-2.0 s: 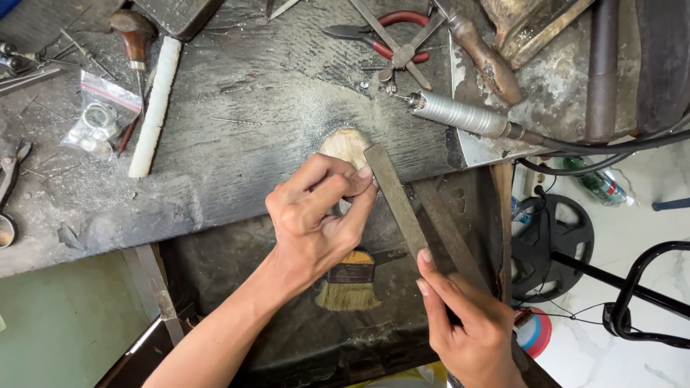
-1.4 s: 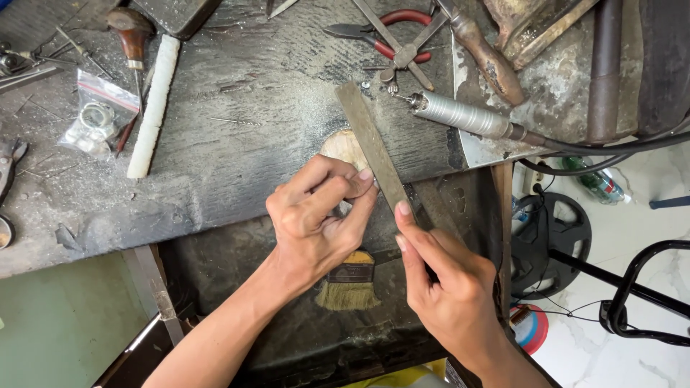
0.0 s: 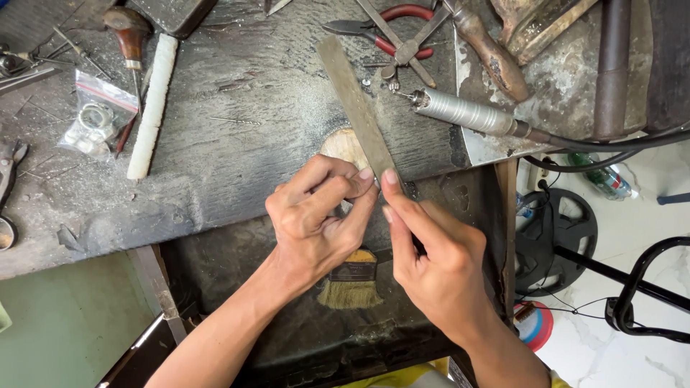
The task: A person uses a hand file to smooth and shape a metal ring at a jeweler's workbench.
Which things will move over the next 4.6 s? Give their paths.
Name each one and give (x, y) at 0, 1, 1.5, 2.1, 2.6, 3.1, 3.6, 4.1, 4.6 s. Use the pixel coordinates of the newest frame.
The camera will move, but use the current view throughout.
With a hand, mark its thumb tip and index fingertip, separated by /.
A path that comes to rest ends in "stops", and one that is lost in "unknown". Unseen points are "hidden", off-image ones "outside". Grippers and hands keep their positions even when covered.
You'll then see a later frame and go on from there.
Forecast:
flat metal hand file: (361, 114) (376, 154) (388, 150) (372, 139) (403, 213) (392, 144) (376, 147) (392, 112) (405, 103)
silver metal ring: (376, 182) (375, 182) (378, 175) (378, 179) (375, 180) (377, 171) (377, 174) (379, 214) (370, 213)
left hand: (371, 171)/(362, 197) (372, 171)/(360, 197) (375, 172)/(362, 196) (375, 171)/(363, 197) (369, 170)/(359, 198) (382, 174)/(363, 194) (377, 174)/(363, 194) (377, 227)/(372, 215) (358, 222)/(367, 194)
right hand: (390, 206)/(385, 178) (403, 234)/(400, 206) (409, 232)/(410, 207) (401, 226)/(399, 198) (422, 279)/(424, 253) (416, 226)/(417, 198) (405, 230)/(406, 195) (387, 219)/(391, 197) (376, 222)/(388, 204)

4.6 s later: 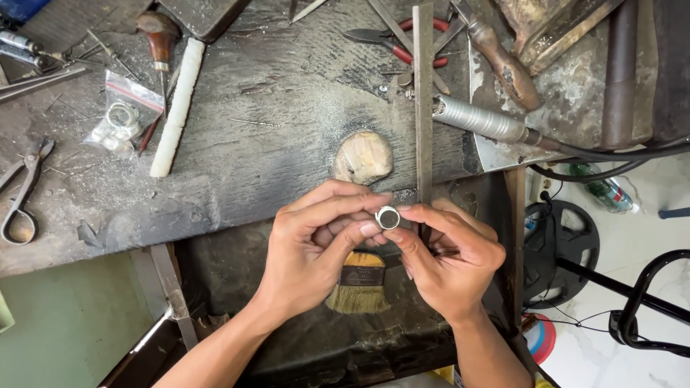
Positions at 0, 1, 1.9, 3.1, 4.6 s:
flat metal hand file: (424, 113) (416, 182) (404, 209) (386, 144) (404, 165)
silver metal ring: (388, 218) (392, 179) stops
left hand: (376, 226)/(386, 199) (391, 184)/(382, 180) stops
right hand: (393, 227)/(405, 210) (428, 261)/(432, 227) (422, 280)/(423, 253) (403, 233)/(404, 199) (421, 248)/(422, 214)

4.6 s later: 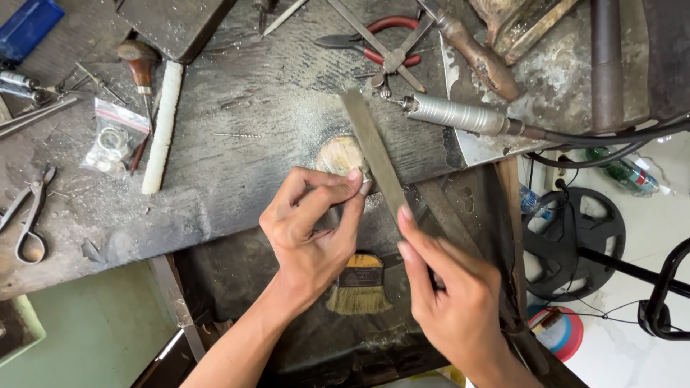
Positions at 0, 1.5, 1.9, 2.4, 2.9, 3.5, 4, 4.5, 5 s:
flat metal hand file: (379, 163) (395, 114) (389, 100) (376, 94) (378, 93) (377, 95) (368, 93) (391, 141) (395, 210)
silver metal ring: (364, 180) (371, 213) (357, 204) (345, 201) (346, 199) (345, 198) (342, 199) (355, 189) (367, 175)
left hand: (365, 182)/(360, 184) (368, 225)/(373, 195) (344, 218)/(342, 182) (333, 216)/(327, 180) (332, 216)/(329, 181) (333, 215)/(330, 182) (331, 212)/(333, 186) (358, 193)/(354, 179) (368, 172)/(358, 184)
right hand: (402, 244)/(400, 211) (383, 223)/(385, 201) (366, 217)/(371, 198) (353, 212)/(358, 194) (350, 209)/(358, 194) (350, 209)/(358, 192) (354, 208)/(357, 192) (397, 227)/(415, 179) (415, 284)/(413, 249)

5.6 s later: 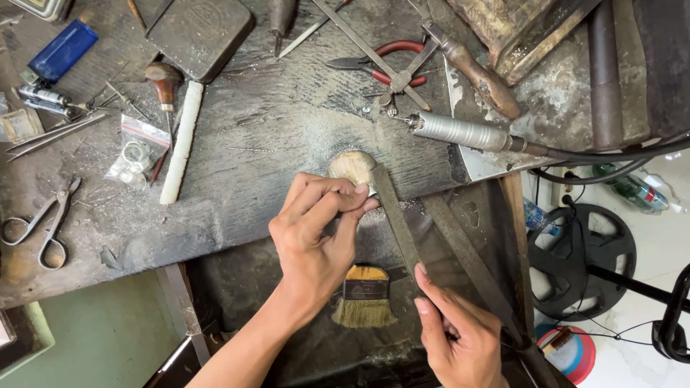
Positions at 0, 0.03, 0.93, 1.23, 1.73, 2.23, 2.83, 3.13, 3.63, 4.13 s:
flat metal hand file: (402, 232) (402, 232) (372, 174) (398, 177) (384, 195) (403, 210) (367, 164) (401, 218) (370, 171) (396, 225)
right hand: (422, 302)/(419, 270) (423, 303)/(420, 270) (394, 251)/(391, 219) (414, 257)/(417, 229) (404, 267)/(402, 238) (420, 282)/(422, 253) (392, 243)/(387, 213) (419, 290)/(420, 264) (391, 251)/(388, 219) (411, 296)/(411, 272)

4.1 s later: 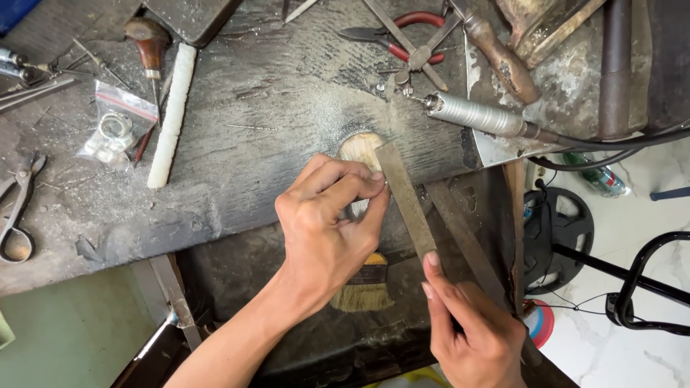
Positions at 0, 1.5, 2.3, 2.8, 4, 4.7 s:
flat metal hand file: (412, 211) (411, 205) (417, 210) (402, 156) (398, 165) (411, 194)
right hand: (427, 283)/(430, 260) (426, 283)/(432, 255) (434, 282)/(440, 259) (420, 239)/(422, 204) (419, 244)/(419, 211) (429, 267)/(434, 239)

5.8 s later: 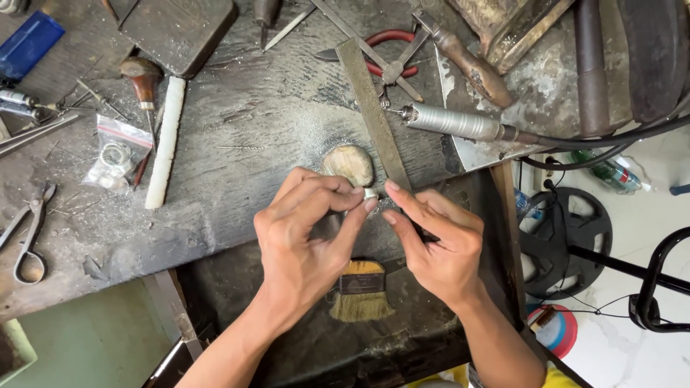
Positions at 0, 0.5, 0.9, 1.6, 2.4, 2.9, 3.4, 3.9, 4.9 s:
flat metal hand file: (376, 124) (381, 118) (393, 117) (381, 106) (373, 117) (366, 122) (371, 121) (380, 127) (364, 239)
silver metal ring: (370, 194) (371, 217) (364, 215) (356, 208) (354, 213) (357, 212) (360, 213) (346, 201) (328, 190)
left hand: (372, 197)/(355, 206) (360, 224)/(369, 207) (353, 222)/(355, 203) (347, 221)/(349, 201) (344, 218)/(343, 206) (346, 215)/(354, 205) (347, 219)/(359, 204) (342, 209)/(342, 201) (322, 190)/(323, 192)
right hand: (387, 211)/(390, 185) (377, 221)/(383, 204) (375, 221)/(379, 211) (365, 211)/(370, 198) (365, 221)/(368, 209) (362, 221)/(366, 214) (364, 224)/(372, 213) (382, 235)/(383, 209) (387, 317)/(379, 290)

